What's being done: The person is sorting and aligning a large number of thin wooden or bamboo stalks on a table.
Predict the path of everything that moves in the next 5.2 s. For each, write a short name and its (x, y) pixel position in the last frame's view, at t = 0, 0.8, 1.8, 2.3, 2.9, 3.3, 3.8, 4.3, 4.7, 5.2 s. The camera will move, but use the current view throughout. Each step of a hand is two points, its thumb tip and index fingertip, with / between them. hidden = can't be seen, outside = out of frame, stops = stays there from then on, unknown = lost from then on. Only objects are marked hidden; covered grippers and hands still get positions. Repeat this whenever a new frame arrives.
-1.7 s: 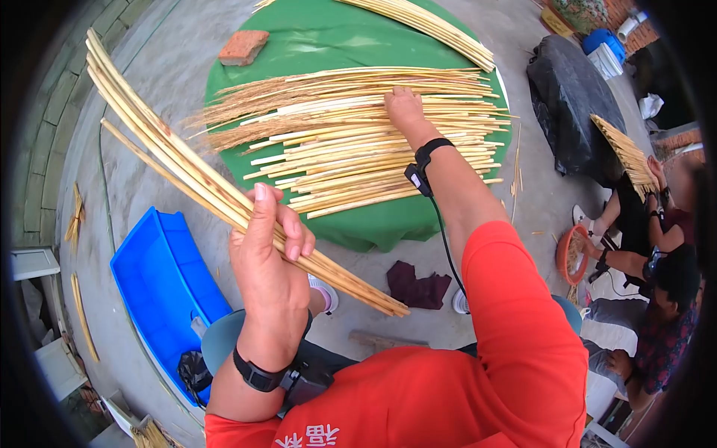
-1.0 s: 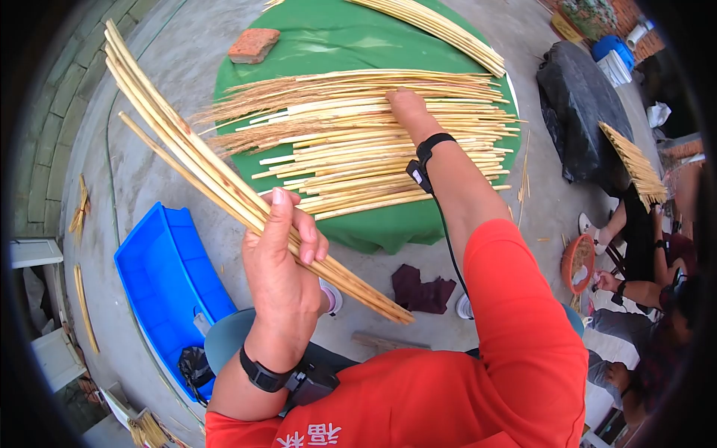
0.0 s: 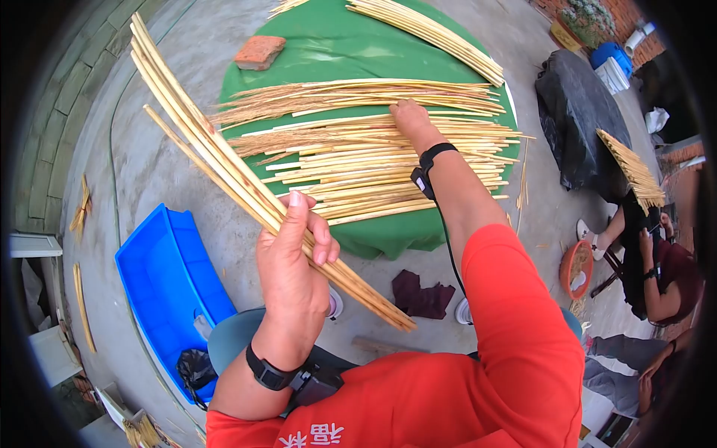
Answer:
bundle of trimmed stalks: (247, 193) (254, 176) (247, 216) (366, 210) (292, 186) (274, 204) (321, 192) (413, 204) (471, 232) (471, 218)
small handful of trimmed stalks: hidden (401, 27) (358, 193) (444, 225) hidden hidden hidden hidden hidden hidden
left hand: (292, 189)/(310, 200) (318, 178)/(327, 180) (267, 190)/(277, 185) (399, 200)/(404, 181) (311, 155)/(317, 159) (229, 167)/(256, 165) (339, 176)/(352, 180) (445, 216)/(438, 217) (490, 248)/(494, 222) (489, 229)/(487, 213)
right hand: (397, 111)/(394, 108) (424, 51)/(430, 46) (346, 200)/(355, 199) (442, 215)/(426, 232) (421, 270)/(426, 247) (513, 241)/(483, 230) (461, 268)/(426, 268) (418, 323)/(421, 310) (457, 324)/(436, 327) (445, 327)/(443, 304)

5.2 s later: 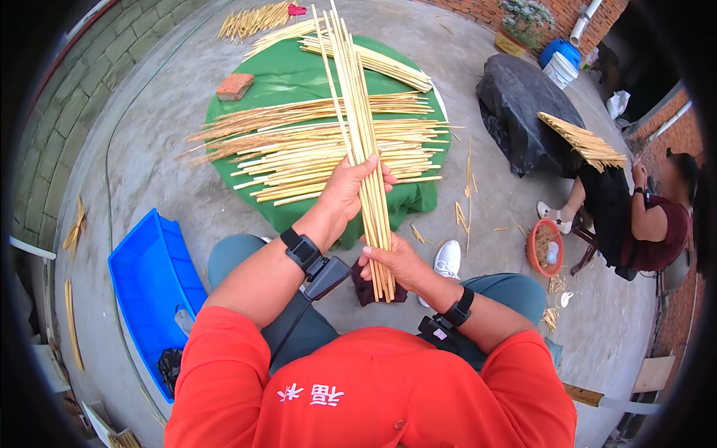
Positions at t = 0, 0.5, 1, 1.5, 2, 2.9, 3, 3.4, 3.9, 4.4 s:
bundle of trimmed stalks: (362, 151) (364, 162) (347, 164) (346, 164) (338, 152) (316, 132) (314, 127) (340, 135) (337, 148) (323, 138)
left hand: (376, 155)/(377, 149) (379, 165)/(383, 155) (365, 156)/(361, 148) (357, 141)/(367, 147) (353, 137)/(352, 149) (338, 129)/(341, 137) (337, 127)/(338, 137) (371, 156)/(369, 167) (360, 152)/(364, 154) (358, 150)/(358, 158)
right hand: (365, 247)/(365, 235) (373, 244)/(354, 243) (368, 242)/(359, 235) (377, 233)/(356, 242) (409, 210)/(375, 220) (400, 205)/(384, 212) (396, 206)/(383, 210) (359, 237)/(368, 229) (365, 244)/(360, 248) (369, 236)/(378, 230)

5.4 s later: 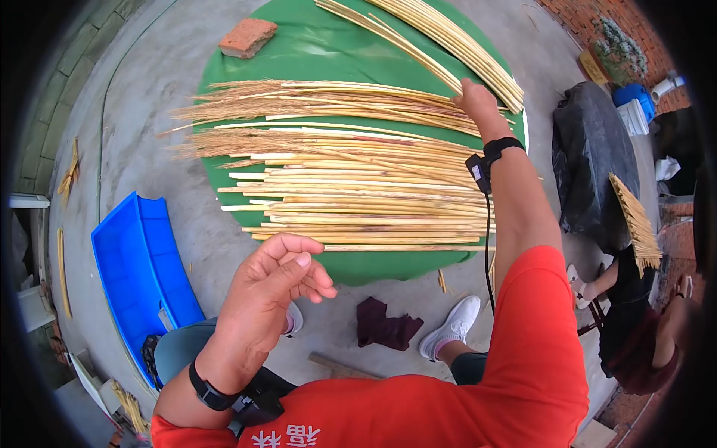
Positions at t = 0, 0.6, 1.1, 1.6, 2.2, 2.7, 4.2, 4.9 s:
bundle of long tasseled stalks: (342, 99) (342, 99) (362, 104) (350, 107) (334, 97) (271, 37) outside (233, 407)
left hand: (306, 253)/(321, 249) (310, 242)/(322, 239) (324, 271)/(336, 267) (322, 297)/(336, 294) (309, 331)/(325, 327) (316, 333)/(323, 308) (285, 413)/(309, 347) (308, 373)/(292, 320)
right hand: (454, 97)/(467, 88) (444, 78)/(452, 64) (424, 124)/(419, 101) (425, 120)/(422, 113) (438, 109)/(439, 98) (447, 112)/(455, 96) (304, 425)/(303, 392) (292, 395)/(306, 361)

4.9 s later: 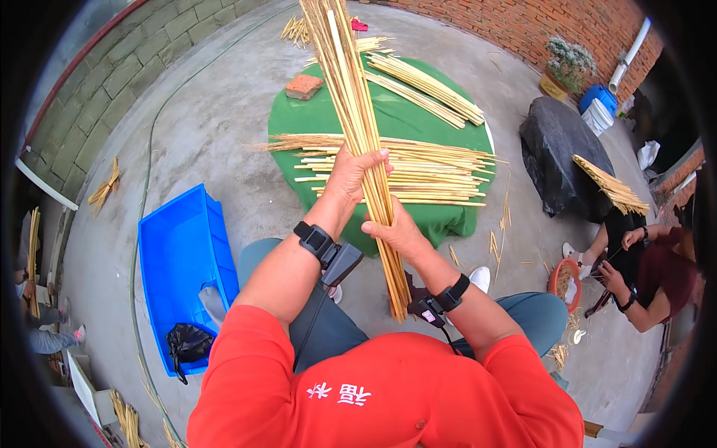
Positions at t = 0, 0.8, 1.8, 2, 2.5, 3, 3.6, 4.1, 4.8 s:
bundle of long tasseled stalks: (362, 134) (373, 153) (371, 144) (370, 124) (404, 168) (410, 187) (418, 194) (425, 177) (483, 138)
left hand: (386, 148)/(378, 134) (394, 157)/(391, 145) (394, 161)/(387, 151) (398, 155)/(385, 143) (427, 177)/(421, 162) (426, 217)/(425, 191) (433, 216)/(425, 191) (423, 224)/(412, 189) (439, 252)/(440, 235)
right hand: (366, 215)/(374, 197) (386, 196)/(383, 192) (388, 198)/(378, 202) (368, 209)/(377, 192) (378, 216)/(386, 197) (384, 228)/(394, 207) (384, 223)/(392, 205) (380, 218)/(387, 199) (448, 170)/(449, 165)

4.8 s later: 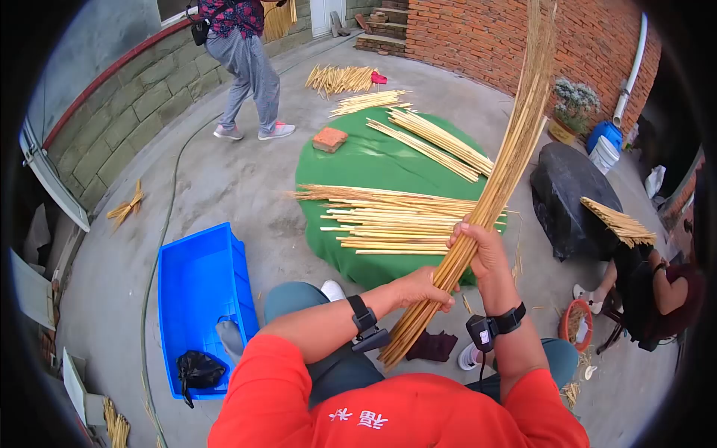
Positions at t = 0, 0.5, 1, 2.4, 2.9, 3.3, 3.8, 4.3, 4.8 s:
bundle of long tasseled stalks: (496, 193) (523, 187) (534, 206) (515, 219) (522, 223) (523, 222) (518, 224) (517, 223) (509, 227)
left hand: (457, 295)/(457, 281) (474, 283)/(471, 273) (481, 287)/(479, 283) (483, 288)/(483, 274) (484, 293)/(485, 278) (482, 295)/(482, 279) (476, 294)/(477, 278) (474, 295)/(472, 278) (475, 292)/(471, 274)
right hand: (466, 222)/(466, 218) (492, 227)/(488, 204) (493, 231)/(493, 227) (501, 230)/(496, 225) (507, 229)/(505, 228) (505, 229)/(502, 230) (497, 232)/(497, 232) stops

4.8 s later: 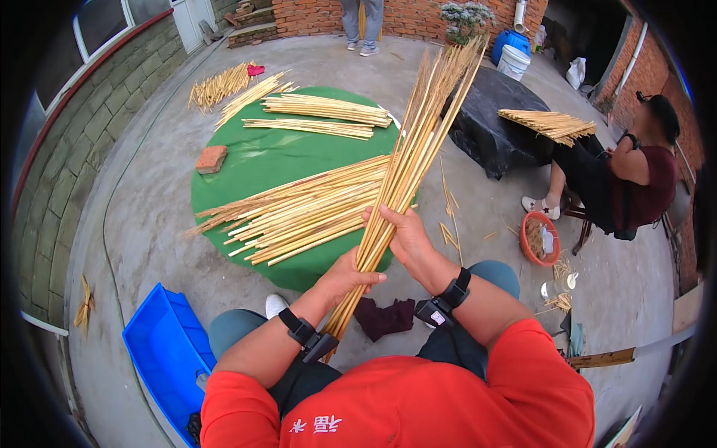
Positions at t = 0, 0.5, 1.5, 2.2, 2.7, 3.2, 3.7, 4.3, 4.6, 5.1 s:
bundle of long tasseled stalks: (399, 188) (411, 187) (420, 178) (404, 178) (392, 183) (383, 196) (389, 196) stops
left hand: (385, 275)/(376, 255) (380, 286)/(386, 269) (376, 278)/(375, 259) (378, 284)/(382, 262) (374, 282)/(383, 265) (373, 279)/(382, 264) (373, 273)/(386, 263) (375, 268)/(385, 263) (375, 268)/(385, 261) (372, 265)/(380, 259)
right hand: (381, 203)/(382, 198) (388, 199)/(380, 193) (389, 190)/(392, 191) (380, 202)/(377, 190) (375, 203)/(370, 203) (378, 201)/(369, 198) (379, 205)/(378, 195) (384, 201)/(384, 191) stops

